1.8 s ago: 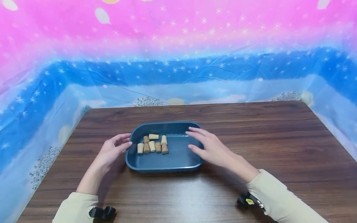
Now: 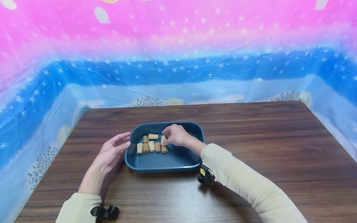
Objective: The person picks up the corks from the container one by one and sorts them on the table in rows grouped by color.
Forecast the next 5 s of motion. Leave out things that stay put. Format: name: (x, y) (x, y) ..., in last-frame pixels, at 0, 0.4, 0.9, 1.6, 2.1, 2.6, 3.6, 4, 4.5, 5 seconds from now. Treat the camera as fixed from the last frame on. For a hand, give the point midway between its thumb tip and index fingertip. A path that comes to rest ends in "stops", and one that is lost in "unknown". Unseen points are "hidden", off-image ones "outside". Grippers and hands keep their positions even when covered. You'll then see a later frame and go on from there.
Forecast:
light tan cork: (163, 140) (163, 140) (163, 139) (162, 133) (171, 126) (182, 127) (207, 127) (217, 129) (221, 133) (221, 133)
right hand: (160, 137) (159, 137) (158, 136) (158, 132) (167, 124) (177, 125) (202, 125) (211, 126) (216, 130) (215, 131)

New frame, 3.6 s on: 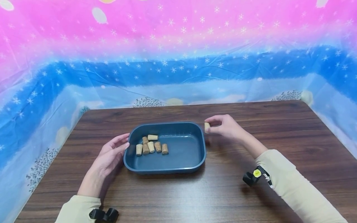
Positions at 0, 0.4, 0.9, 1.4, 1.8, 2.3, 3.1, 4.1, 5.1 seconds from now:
light tan cork: (207, 128) (217, 130) (221, 133) stops
right hand: (201, 125) (211, 127) (216, 130) (215, 131) (215, 131) (216, 131) (215, 126) (178, 123) (149, 140)

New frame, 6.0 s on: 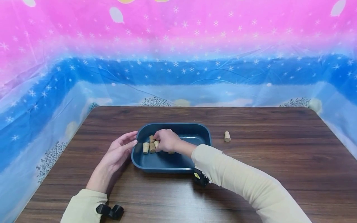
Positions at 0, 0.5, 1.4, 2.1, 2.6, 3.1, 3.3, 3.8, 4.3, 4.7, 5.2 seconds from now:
light tan cork: (157, 145) (158, 139) (167, 139) (179, 144) (180, 145) (181, 138) (181, 137) (194, 125) (221, 124) (233, 129) (238, 136)
right hand: (152, 142) (153, 137) (164, 137) (176, 141) (176, 140) (177, 135) (177, 134) (191, 124) (216, 123) (227, 128) (232, 134)

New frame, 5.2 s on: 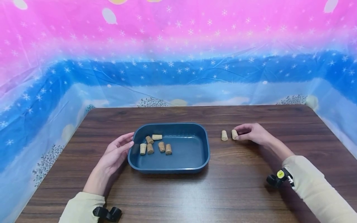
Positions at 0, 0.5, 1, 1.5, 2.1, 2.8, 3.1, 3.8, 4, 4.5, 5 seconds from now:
right hand: (229, 133) (229, 134) (229, 134) (228, 134) (228, 128) (189, 123) (163, 128) (140, 142) (139, 142) (140, 145) (139, 146)

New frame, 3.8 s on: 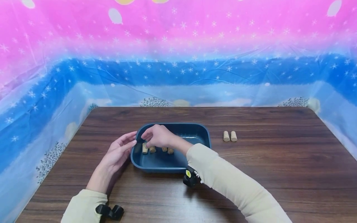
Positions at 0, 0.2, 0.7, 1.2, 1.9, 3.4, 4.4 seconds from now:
light tan cork: (145, 148) (145, 148) (146, 149) (144, 149) (145, 147) (197, 122) (229, 125)
right hand: (143, 141) (142, 142) (143, 144) (141, 146) (139, 146) (191, 122) (222, 123)

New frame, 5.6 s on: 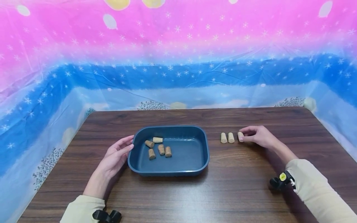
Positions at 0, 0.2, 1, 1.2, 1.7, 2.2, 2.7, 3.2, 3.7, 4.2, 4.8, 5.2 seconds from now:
right hand: (233, 134) (234, 134) (234, 134) (235, 133) (226, 121) (192, 120) (159, 129) (149, 137) (155, 138) (161, 136) (159, 140) (163, 138)

